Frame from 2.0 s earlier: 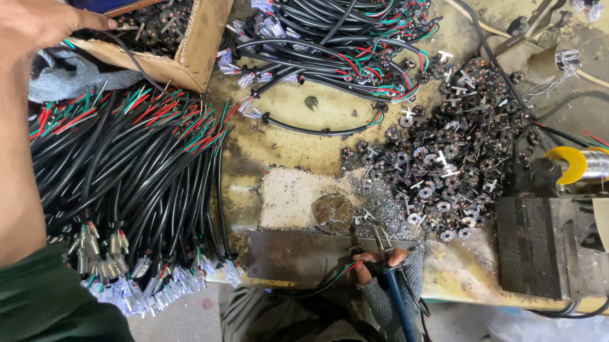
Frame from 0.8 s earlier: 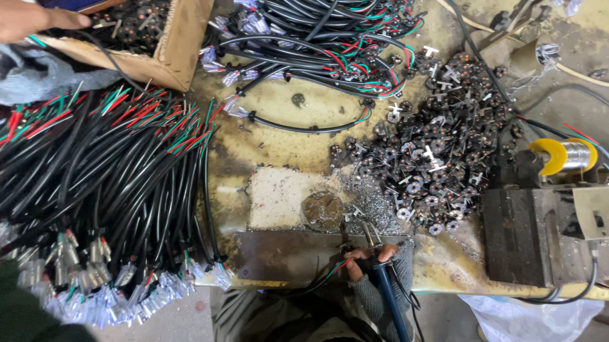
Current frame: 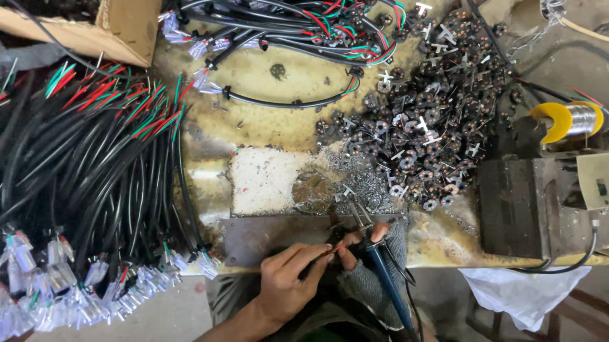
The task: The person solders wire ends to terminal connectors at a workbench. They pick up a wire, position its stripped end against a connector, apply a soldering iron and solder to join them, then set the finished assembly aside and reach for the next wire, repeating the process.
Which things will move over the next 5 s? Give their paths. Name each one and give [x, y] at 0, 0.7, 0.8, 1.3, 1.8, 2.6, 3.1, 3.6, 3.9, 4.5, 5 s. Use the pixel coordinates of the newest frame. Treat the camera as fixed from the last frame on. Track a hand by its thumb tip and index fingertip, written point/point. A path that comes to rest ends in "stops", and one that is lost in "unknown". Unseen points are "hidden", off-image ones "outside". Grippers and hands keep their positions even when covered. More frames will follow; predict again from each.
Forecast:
blue-handled soldering iron: hidden [370, 268] [370, 268] [368, 268] [367, 264] [371, 298] [385, 294] [380, 295] [380, 296] [372, 302] [363, 304]
black cable with coloured leads: [309, 266] [301, 257] [301, 258] [303, 255] [286, 219] [303, 254] [307, 253] stops
left hand: [326, 254]/[324, 245] [322, 246]/[316, 241] [323, 250]/[317, 244] [324, 249]/[317, 245] [300, 209]/[295, 208] [322, 246]/[318, 241] stops

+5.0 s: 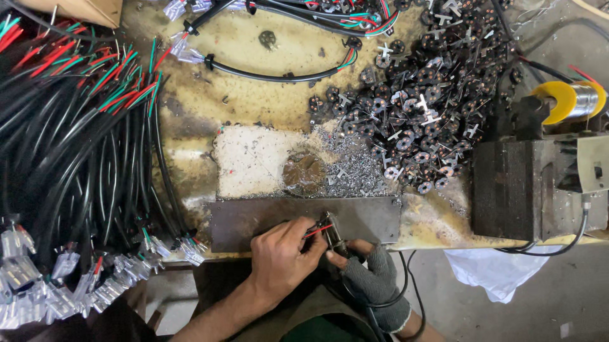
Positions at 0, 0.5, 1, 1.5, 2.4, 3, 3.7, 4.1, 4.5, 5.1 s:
blue-handled soldering iron: [360, 290] [383, 281] [370, 262] [375, 248] [374, 249] [372, 254] [348, 264] [357, 266] [367, 273] [370, 289]
black cable with coloured leads: [304, 238] [305, 238] [298, 239] [290, 247] [293, 250] [283, 209] [300, 244] [289, 238] [298, 241] [299, 241]
small round black terminal connector: [320, 224] [320, 224] [324, 228] [320, 226] [329, 224] [314, 208] [330, 222] [327, 225] [326, 225] [319, 226]
left hand: [319, 235]/[311, 228] [319, 234]/[310, 230] [319, 238]/[314, 226] [313, 238]/[309, 232] [319, 238]/[315, 233] [296, 191]/[286, 201] [316, 231]/[313, 225] [305, 236]/[302, 233] [315, 233]/[304, 233] [314, 232]/[303, 234]
right hand: [333, 265]/[335, 256] [344, 246]/[355, 236] [331, 242]/[359, 232] [336, 230]/[364, 215] [329, 232]/[358, 218] [327, 227]/[359, 217] [358, 221]/[343, 228] [330, 245]/[340, 230] [335, 247]/[350, 237] [342, 264]/[352, 258]

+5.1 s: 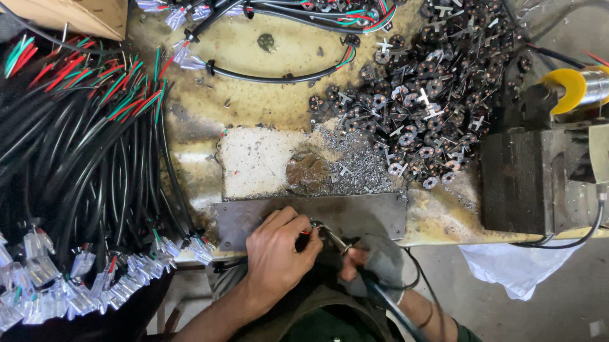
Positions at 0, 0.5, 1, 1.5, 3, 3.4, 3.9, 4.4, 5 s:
blue-handled soldering iron: [374, 287] [376, 286] [382, 283] [378, 283] [376, 216] [374, 263] [355, 269] [362, 254] [358, 247]
small round black terminal connector: hidden hidden hidden hidden [361, 172] [366, 190] [371, 210] [342, 219] [326, 219]
left hand: [316, 232]/[305, 234] [316, 233]/[305, 233] [316, 233]/[305, 233] [315, 231]/[304, 233] [316, 229]/[304, 230] [315, 229]/[303, 231] [315, 228]/[302, 231] [314, 229]/[303, 232] [308, 232]/[290, 215]
right hand: [346, 263]/[355, 256] [356, 257]/[360, 249] [360, 243]/[360, 248] [355, 251]/[358, 253] [359, 177]/[364, 172] [376, 229]/[364, 210] [352, 241]/[350, 227] [329, 227]/[353, 214] [322, 224]/[346, 211]

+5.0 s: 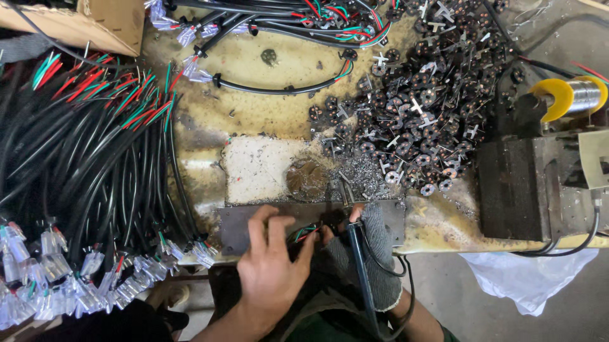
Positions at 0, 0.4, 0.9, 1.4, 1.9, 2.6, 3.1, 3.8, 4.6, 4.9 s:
blue-handled soldering iron: [359, 255] [361, 256] [361, 254] [372, 263] [403, 255] [364, 271] [368, 267] [378, 276] [379, 273] [418, 259]
black cable with coloured leads: [295, 239] [248, 147] [254, 109] stops
black cable with coloured leads: hidden hidden hidden [210, 250] [217, 251] [230, 198] [246, 202] [259, 216] [248, 203] [338, 272]
small round black terminal connector: [321, 225] [313, 97] [296, 36] stops
left hand: [309, 238]/[292, 222] [241, 176]/[258, 138] [147, 182]/[145, 187] [190, 247]/[192, 237] [207, 255]/[217, 248] [238, 217]/[260, 225] [296, 231]/[312, 233] [277, 226]/[285, 228] [304, 242]/[312, 248] [320, 289]/[301, 288]
right hand: [323, 231]/[347, 218] [325, 229]/[349, 220] [324, 231]/[349, 220] [336, 241]/[349, 226] [360, 244]/[393, 227] [317, 273]/[340, 247] [320, 268]/[345, 244] [346, 268]/[361, 249] [334, 267]/[360, 244] [372, 236]/[399, 222]

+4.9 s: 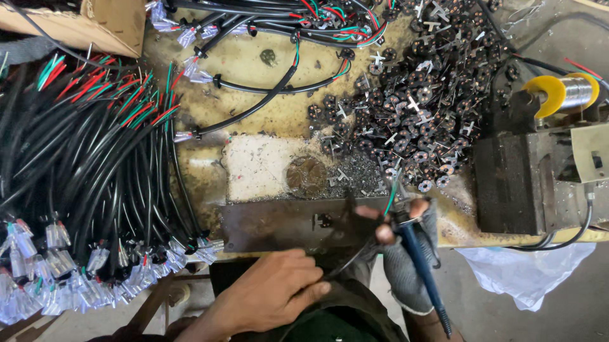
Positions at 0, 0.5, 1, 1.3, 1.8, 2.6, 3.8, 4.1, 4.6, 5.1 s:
blue-handled soldering iron: [416, 255] [382, 253] [386, 253] [376, 261] [385, 255] [361, 265] [373, 284] [372, 284] [377, 284] [385, 281]
black cable with coloured leads: [338, 269] [303, 244] [310, 250] [293, 246] [302, 252] [287, 230] [302, 232] stops
left hand: [321, 285]/[302, 285] [323, 243]/[322, 241] [326, 249]/[319, 232] [311, 230]/[307, 227] [323, 241]/[319, 234] [309, 225]/[299, 223] [317, 226]/[306, 225] stops
right hand: [371, 233]/[398, 219] [342, 234]/[372, 221] [339, 233]/[370, 221] [337, 232]/[365, 224] [337, 230]/[368, 220] [327, 240]/[348, 232] [344, 253]/[356, 246] [344, 254]/[349, 253] [358, 247]/[365, 249] [359, 246]/[361, 243]

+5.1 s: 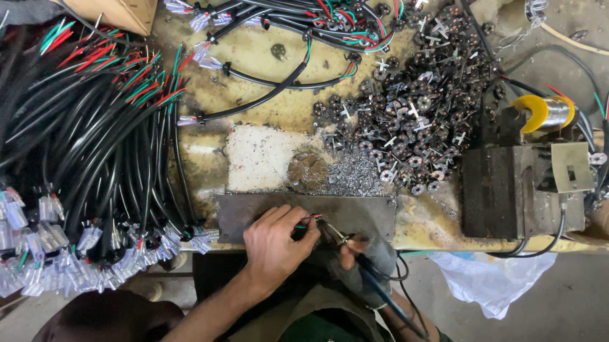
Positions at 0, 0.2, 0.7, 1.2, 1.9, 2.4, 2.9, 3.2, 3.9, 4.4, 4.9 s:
blue-handled soldering iron: [372, 281] [364, 287] [368, 262] [353, 266] [359, 254] [361, 253] [358, 249] [356, 254] [363, 260] [362, 251] [363, 247]
black cable with coloured leads: [299, 228] [298, 228] [298, 229] [299, 229] [294, 228] [295, 227] [295, 230] [283, 234] [289, 245] [289, 242] [288, 239]
right hand: [349, 246]/[351, 244] [344, 251]/[352, 247] [329, 244]/[344, 235] [325, 232]/[339, 232] [315, 226]/[344, 220] [314, 224]/[345, 217] [312, 224]/[337, 214] [315, 225]/[344, 215] [320, 227]/[345, 222] [321, 229]/[350, 216] [323, 221]/[351, 215]

